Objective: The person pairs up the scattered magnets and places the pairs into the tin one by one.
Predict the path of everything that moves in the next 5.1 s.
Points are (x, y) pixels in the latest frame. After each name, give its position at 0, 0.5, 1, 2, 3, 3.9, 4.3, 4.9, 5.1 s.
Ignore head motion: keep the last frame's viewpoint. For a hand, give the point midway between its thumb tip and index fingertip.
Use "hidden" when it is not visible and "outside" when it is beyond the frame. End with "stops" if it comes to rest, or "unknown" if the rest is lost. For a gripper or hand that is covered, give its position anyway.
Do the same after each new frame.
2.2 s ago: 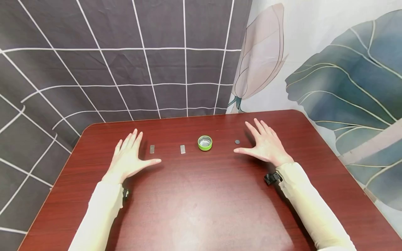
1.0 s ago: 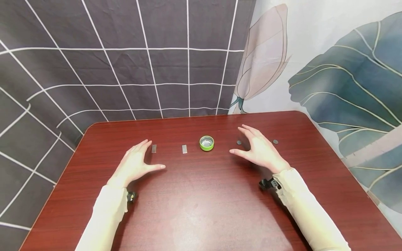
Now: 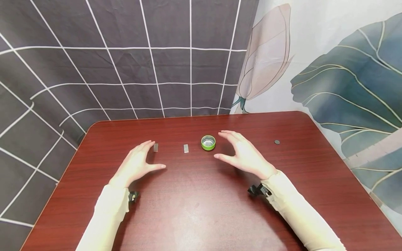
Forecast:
rectangular silver magnet: (156, 148) (156, 148) (156, 148) (156, 148) (158, 153) (162, 160) (165, 163) (173, 166) (175, 166)
rectangular silver magnet: (186, 149) (186, 149) (186, 149) (185, 149) (184, 155) (185, 163) stops
left hand: (161, 155) (161, 154) (160, 153) (159, 148) (161, 154) (164, 160) (168, 163) (176, 166) (178, 166)
right hand: (220, 145) (208, 153) (197, 156) (186, 149) (185, 154) (186, 164) stops

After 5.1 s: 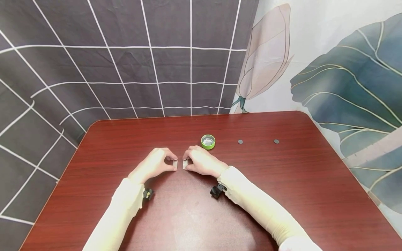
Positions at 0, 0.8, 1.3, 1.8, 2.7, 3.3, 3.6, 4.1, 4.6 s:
left hand: (178, 165) (182, 165) (187, 166) (189, 166) (187, 165) (187, 166) stops
right hand: (187, 165) (187, 163) (191, 154) (201, 142) (213, 138) (211, 142) stops

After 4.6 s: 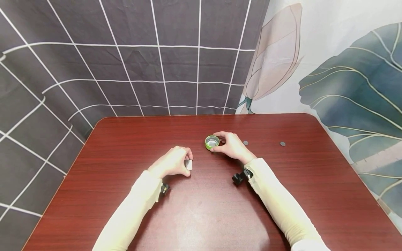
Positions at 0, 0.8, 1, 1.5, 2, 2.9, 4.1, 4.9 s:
rectangular silver magnet: (186, 164) (185, 159) (186, 158) (188, 154) (189, 152) (196, 149) (206, 148) (207, 150)
rectangular silver magnet: (190, 165) (190, 159) (191, 158) (192, 154) (193, 151) (201, 149) (209, 148) (210, 150)
small green round tin: (212, 143) (212, 143) (212, 144) (211, 147) (211, 153) stops
left hand: (192, 167) (192, 161) (193, 159) (195, 155) (196, 153) (205, 151) (214, 150) (215, 152)
right hand: (214, 143) (214, 144) (214, 144) (213, 148) (213, 154) stops

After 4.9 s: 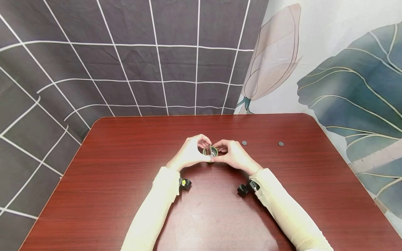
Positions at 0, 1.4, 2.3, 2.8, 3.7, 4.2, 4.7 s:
left hand: (214, 152) (210, 147) (211, 146) (218, 145) (236, 146) (245, 146) (253, 146)
right hand: (214, 153) (213, 154) (222, 149) (232, 145) (248, 141) (257, 140) (268, 140)

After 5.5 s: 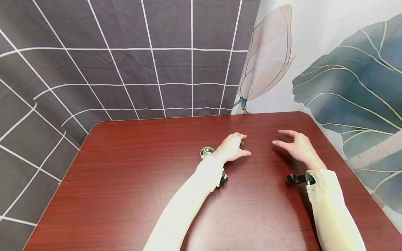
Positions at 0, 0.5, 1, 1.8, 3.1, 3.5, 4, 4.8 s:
round dark magnet: (242, 143) (243, 145) (245, 151) stops
round dark magnet: hidden hidden (278, 143) (262, 146) (250, 150) (250, 149) (249, 150) (247, 149)
left hand: (252, 145) (249, 147) (248, 151) (248, 152) (248, 151) (247, 147) (246, 137) (233, 128)
right hand: (280, 136) (283, 139) (281, 143) (266, 147) (255, 151) (255, 149) (251, 149) (248, 150)

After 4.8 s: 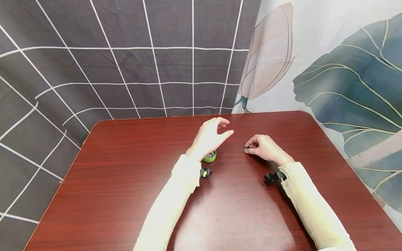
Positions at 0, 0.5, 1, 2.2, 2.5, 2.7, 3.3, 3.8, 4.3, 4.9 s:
round dark magnet: (246, 149) (246, 150) (246, 150) (245, 150) (244, 148) (242, 147) (236, 144) (226, 141) (217, 141) (209, 145)
round dark magnet: (247, 149) (248, 149) (248, 149) (246, 149) (245, 148) (244, 147) (238, 144) (228, 141) (219, 141) (211, 144)
left hand: (234, 127) (219, 136) (217, 151) (214, 154) stops
right hand: (248, 150) (249, 151) (250, 151) (250, 151) (247, 150) (247, 148) (240, 144) (230, 142) (221, 142) (213, 146)

